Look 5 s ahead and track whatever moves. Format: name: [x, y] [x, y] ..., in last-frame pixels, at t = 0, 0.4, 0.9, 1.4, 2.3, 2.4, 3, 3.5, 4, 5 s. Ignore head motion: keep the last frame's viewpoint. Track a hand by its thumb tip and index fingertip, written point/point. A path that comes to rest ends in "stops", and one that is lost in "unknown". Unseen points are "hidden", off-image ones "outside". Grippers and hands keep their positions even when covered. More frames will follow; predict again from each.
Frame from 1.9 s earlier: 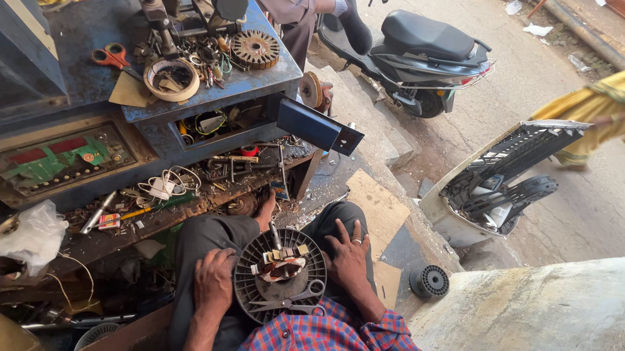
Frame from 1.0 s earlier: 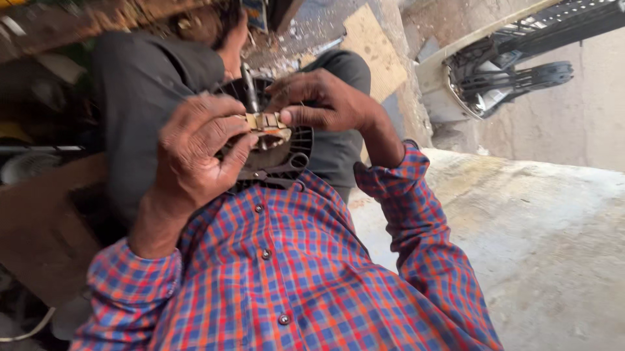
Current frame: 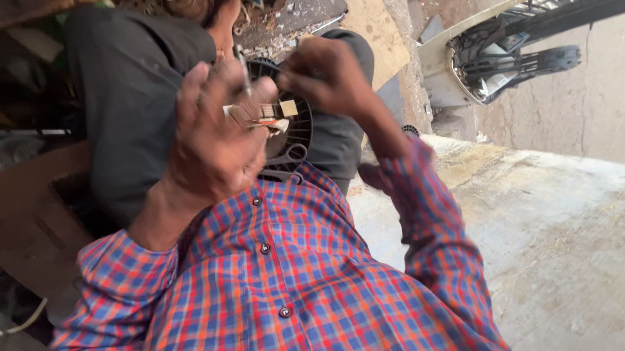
left hand: [264, 137]/[262, 129] [268, 82]/[272, 68] [250, 71]/[243, 58] [249, 87]/[246, 79] [280, 86]/[268, 70] [263, 86]/[262, 73] [271, 137]/[273, 131] [271, 100]/[272, 88] [293, 72]/[270, 52] [261, 131]/[265, 123]
right hand: [281, 87]/[286, 80] [292, 161]/[285, 153] [287, 79]/[285, 71] [280, 31]/[284, 27] [277, 79]/[281, 72] [268, 89]/[273, 81] [324, 129]/[326, 121] [297, 131]/[282, 126] [288, 79]/[286, 68] [305, 93]/[304, 91]

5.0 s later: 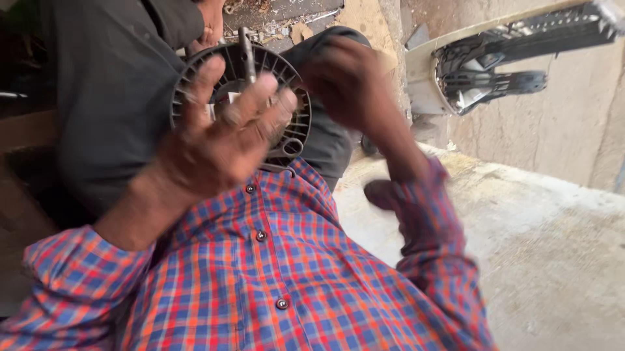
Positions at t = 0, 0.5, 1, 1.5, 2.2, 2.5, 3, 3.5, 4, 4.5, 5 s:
left hand: [257, 121]/[262, 113] [273, 109]/[282, 104] [286, 51]/[283, 49] [281, 69]/[254, 34] [277, 46]/[267, 29] [267, 107]/[282, 89] [279, 84]/[271, 67] [263, 81]/[254, 75] [259, 131]/[252, 126] [272, 127]/[276, 123] [232, 146]/[181, 67]
right hand: [304, 86]/[304, 84] [305, 154]/[295, 147] [293, 144]/[294, 141] [290, 50]/[289, 36] [286, 96]/[284, 92] [297, 83]/[298, 72] [344, 80]/[373, 73] [277, 3]/outside [302, 80]/[307, 75] [345, 117]/[344, 112] [322, 46]/outside

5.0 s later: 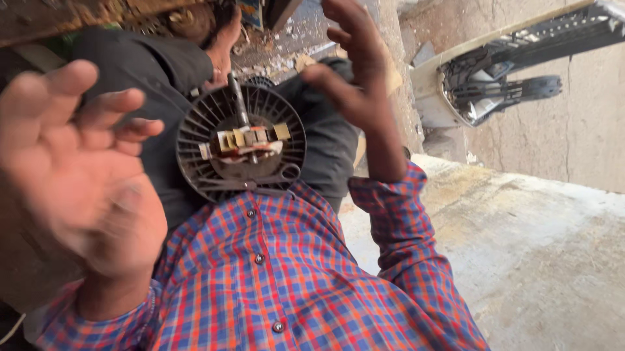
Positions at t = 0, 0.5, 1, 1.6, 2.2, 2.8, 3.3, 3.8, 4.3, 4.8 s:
motor stator with copper windings on a round black stand: [246, 142] [252, 136] [253, 132] [252, 123] [250, 114] [244, 126] [241, 126] [244, 126] [245, 128] [238, 127]
left hand: [222, 177]/[169, 113] [247, 145]/[239, 135] [244, 137]/[240, 124] [245, 126]/[245, 115] [247, 120]/[249, 104] [248, 133]/[242, 115] [245, 131]/[240, 115] [246, 134]/[242, 114] [250, 141]/[240, 105] [187, 135]/[153, 89]
right hand: [311, 77]/[330, 25] [266, 150]/[266, 125] [268, 139]/[286, 117] [259, 139]/[258, 115] [273, 143]/[269, 100] [331, 60]/[326, 3] outside [316, 84]/[304, 54] [263, 118]/[249, 110] [266, 115]/[262, 97]

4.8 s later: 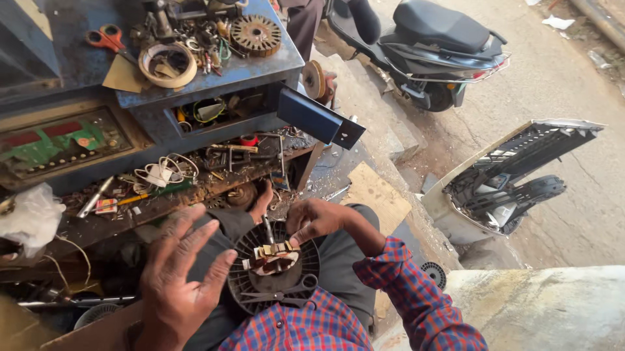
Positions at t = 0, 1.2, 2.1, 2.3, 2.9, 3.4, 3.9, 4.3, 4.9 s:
left hand: [236, 254]/[221, 227] [287, 260]/[282, 251] [241, 267]/[231, 254] [240, 264]/[232, 252] [264, 276]/[251, 255] [237, 263]/[230, 248] [246, 248]/[237, 226] [296, 271]/[301, 251] [298, 243]/[289, 231]
right hand: [292, 244]/[289, 233] [308, 225]/[290, 231] [293, 235]/[275, 231] [285, 245]/[269, 237] [295, 225]/[279, 218] [326, 203]/[328, 204] [371, 241]/[373, 235] [361, 247]/[365, 242] [359, 185]/[364, 188]

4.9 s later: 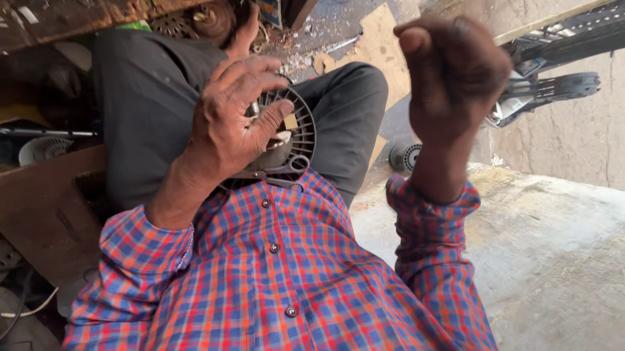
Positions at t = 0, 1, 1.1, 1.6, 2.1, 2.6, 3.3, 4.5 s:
left hand: [290, 113]/[280, 94] [288, 84]/[265, 77] [269, 94]/[266, 85] [273, 96]/[264, 95] [262, 142]/[265, 140] [265, 137]/[273, 131] [268, 145]/[268, 134] [265, 107]/[264, 97]
right hand: [407, 43]/[409, 50] [300, 100]/[296, 88] [295, 151]/[291, 144] [287, 61]/[291, 58] [307, 96]/[304, 86] [310, 130]/[309, 123] [305, 105]/[302, 96] [294, 171]/[287, 165]

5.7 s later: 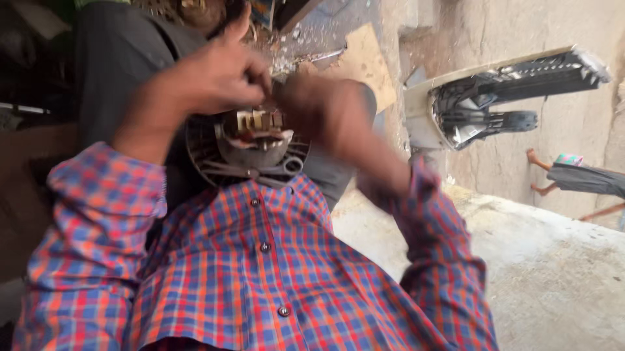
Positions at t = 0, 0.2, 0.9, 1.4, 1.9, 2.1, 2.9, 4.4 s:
motor stator with copper windings on a round black stand: [256, 125] [256, 125] [263, 125] [270, 119] [267, 114] [265, 112] [265, 117] [263, 126]
left hand: [271, 104]/[276, 94] [269, 115]/[270, 107] [284, 136]/[289, 123] [263, 125]/[260, 113] [261, 121]/[260, 109] [261, 120]/[260, 107] [262, 131]/[262, 111] [261, 144]/[263, 137]
right hand: [293, 108]/[288, 99] [300, 166]/[297, 162] [307, 126]/[303, 120] [286, 117]/[289, 93] [273, 122]/[282, 94] [272, 121]/[285, 107] [281, 117]/[267, 97] [288, 103]/[288, 96]

